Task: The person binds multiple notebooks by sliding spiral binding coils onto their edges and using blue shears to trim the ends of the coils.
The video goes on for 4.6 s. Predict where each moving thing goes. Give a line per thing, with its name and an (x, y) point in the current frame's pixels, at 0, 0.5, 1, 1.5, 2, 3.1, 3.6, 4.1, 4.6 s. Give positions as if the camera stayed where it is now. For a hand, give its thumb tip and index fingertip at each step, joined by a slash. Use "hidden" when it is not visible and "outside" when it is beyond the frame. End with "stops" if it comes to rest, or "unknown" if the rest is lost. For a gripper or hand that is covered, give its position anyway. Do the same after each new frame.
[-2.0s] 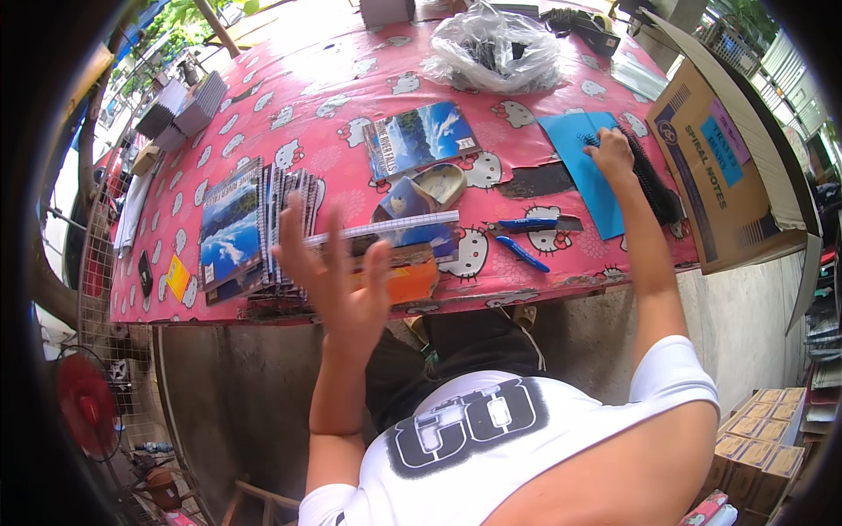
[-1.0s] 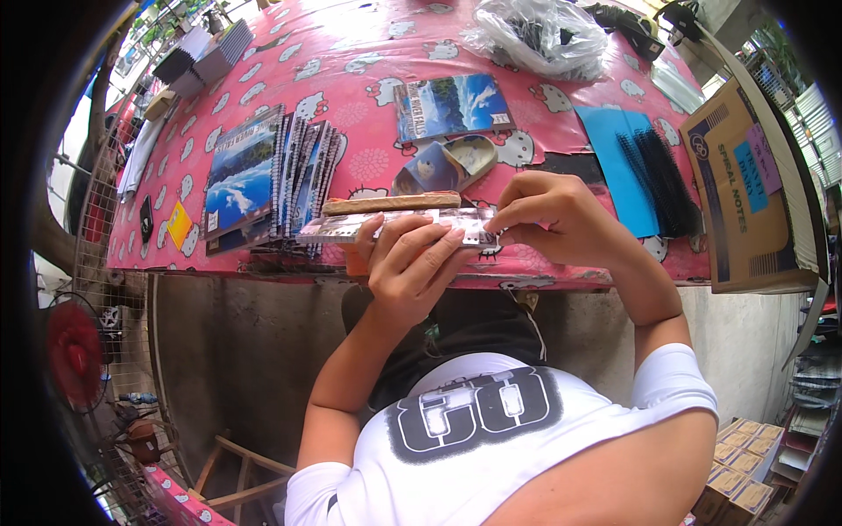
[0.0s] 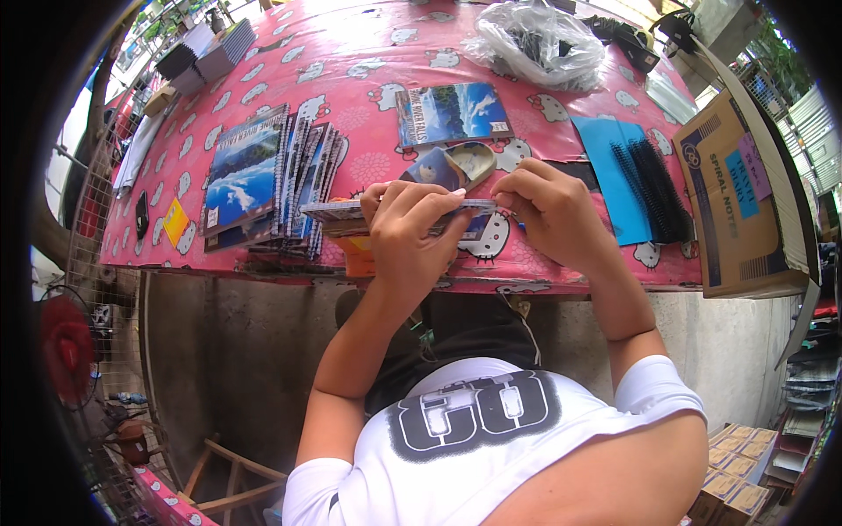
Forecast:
waterfall cover notebook: (395, 214) (390, 217) (386, 222) (397, 211) (405, 208) (404, 210) (402, 209) (264, 205) (369, 199)
black spiral coil: (533, 206) (531, 208) (528, 212) (526, 210) (497, 196) (454, 200) (414, 196) (312, 146) (430, 201)
blue slide sandal: (450, 168) (450, 168) (446, 169) (507, 166) (468, 152) (402, 153) (353, 166) (471, 174) (471, 174)
blue-handled shears: (520, 226) (520, 226) (520, 226) (520, 226) (520, 226) (520, 226) (520, 226) (520, 226) (474, 271)
left hand: (464, 215)/(459, 199) (462, 219)/(459, 200) (466, 223)/(459, 199) (468, 216)/(449, 207) (423, 206)/(401, 171) (359, 208)/(326, 182) (333, 212)/(313, 186) (246, 259)/(193, 276) (423, 267)/(415, 259)
right hand: (500, 207)/(502, 188) (497, 203)/(502, 193) (488, 174)/(467, 144) (513, 185)/(505, 150) (489, 176)/(482, 146) (424, 175)/(394, 149) (406, 179)/(385, 157) (517, 240)/(529, 196) (478, 294)/(476, 252)

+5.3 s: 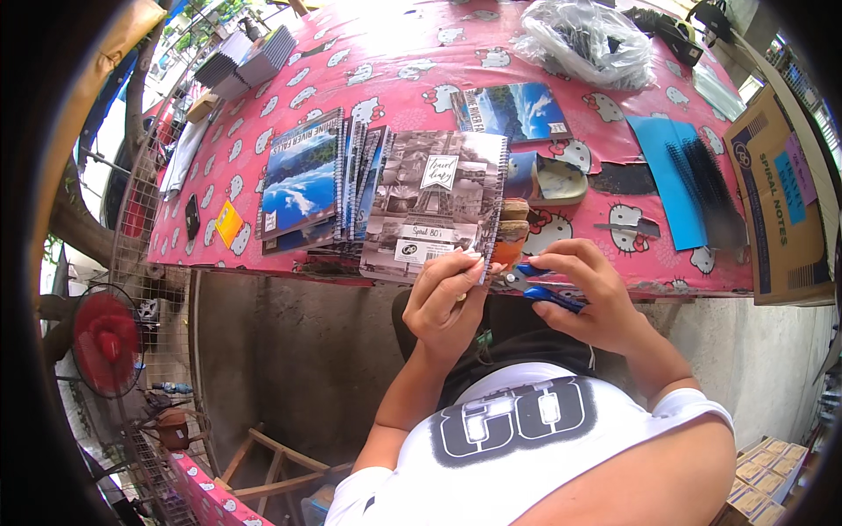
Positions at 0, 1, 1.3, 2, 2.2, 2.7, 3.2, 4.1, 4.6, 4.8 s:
waterfall cover notebook: (437, 204) (301, 174) stops
waterfall cover notebook: (513, 113) (513, 113) (506, 114) (481, 182) (474, 216) (465, 213) (480, 226) (471, 240) (466, 236) (463, 240)
black spiral coil: (497, 206) (342, 166) stops
black spiral coil: hidden hidden hidden hidden hidden hidden hidden (588, 239) (592, 215) (590, 213)
blue-handled shears: (542, 284) (605, 232) stops
left hand: (484, 272)/(481, 268) (254, 209)/(246, 221) (266, 225)/(245, 224) (407, 191)/(386, 165) (421, 213)/(371, 170) (420, 225)/(344, 199) (527, 214)/(519, 175) (533, 258)/(523, 244) (532, 225)/(521, 213) (531, 224)/(523, 213)
right hand: (538, 306)/(536, 261) (562, 121)/(583, 118) (529, 123)/(553, 107) (551, 208)/(557, 169) (532, 239)/(530, 196) (626, 178)/(637, 160) (675, 145)/(672, 138) (576, 242)/(563, 236) (565, 217)/(571, 202) (563, 220)/(565, 200)

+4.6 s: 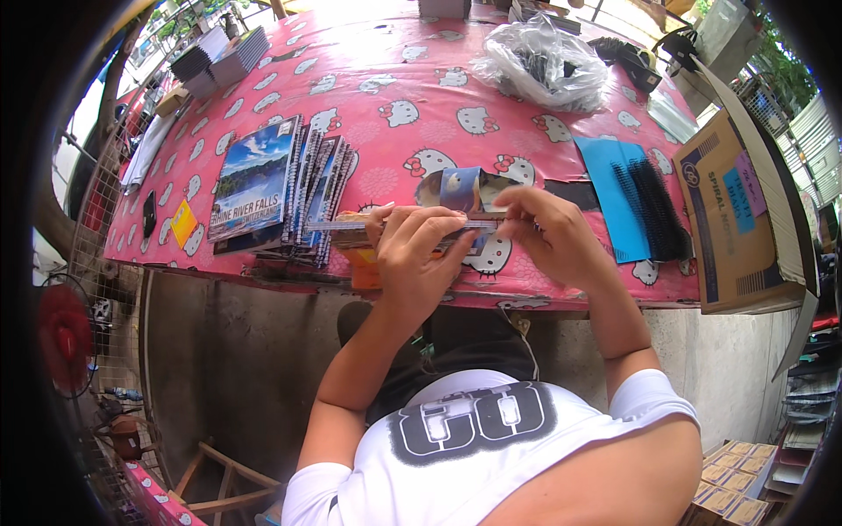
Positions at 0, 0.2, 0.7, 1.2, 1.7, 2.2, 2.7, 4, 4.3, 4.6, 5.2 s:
waterfall cover notebook: (399, 229) (398, 229) (389, 233) (398, 225) (403, 224) (425, 226) (412, 221) (420, 220) (414, 225) (411, 225) (395, 233)
black spiral coil: (529, 225) (527, 223) (528, 230) (530, 225) (517, 221) (483, 209) (423, 201) (417, 200) (417, 209) (417, 205) (458, 235)
blue slide sandal: (470, 189) (470, 189) (470, 189) (578, 180) (527, 169) (450, 163) (396, 164) (539, 158) stops
blue-handled shears: (546, 245) (546, 245) (546, 245) (546, 245) (546, 245) (546, 245) (546, 245) (543, 235) (541, 236) (542, 239) (505, 300)
left hand: (470, 233)/(459, 221) (469, 232)/(461, 221) (465, 241)/(458, 231) (467, 230)/(442, 212) (437, 217)/(403, 201) (408, 215)/(371, 200) (370, 207)/(329, 185) (339, 214)/(326, 206) (336, 219)/(326, 216) (348, 210)/(335, 200) (459, 282)/(438, 286)
right hand: (502, 226)/(509, 212) (500, 229)/(502, 210) (507, 207)/(500, 194) (519, 201)/(513, 175) (497, 191)/(485, 165) (467, 189)/(447, 158) (434, 179)/(408, 158) (538, 255)/(557, 219) (531, 255)/(551, 216) (537, 251)/(550, 221) (498, 324)/(504, 277)

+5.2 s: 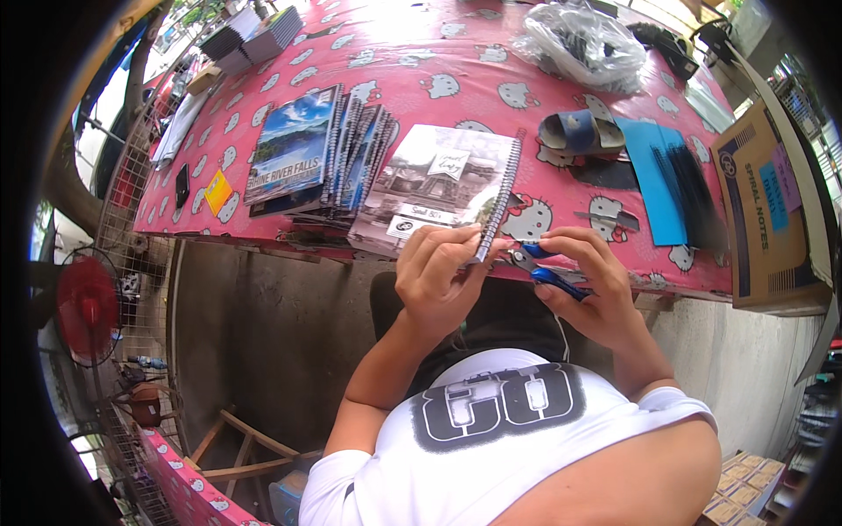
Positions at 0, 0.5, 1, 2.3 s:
waterfall cover notebook: (438, 191) (437, 169) (255, 120) (331, 152)
black spiral coil: (501, 197) (497, 165) (285, 104) (374, 154)
blue-handled shears: (546, 264) (542, 250) (604, 221) (604, 221)
left hand: (500, 245)/(480, 246) (451, 191)/(448, 181) (277, 14)/(281, 8) (289, 127)/(317, 141)
right hand: (538, 290)/(546, 242) (552, 258)/(539, 239) (515, 234)/(518, 181) (359, 114)/(348, 150)

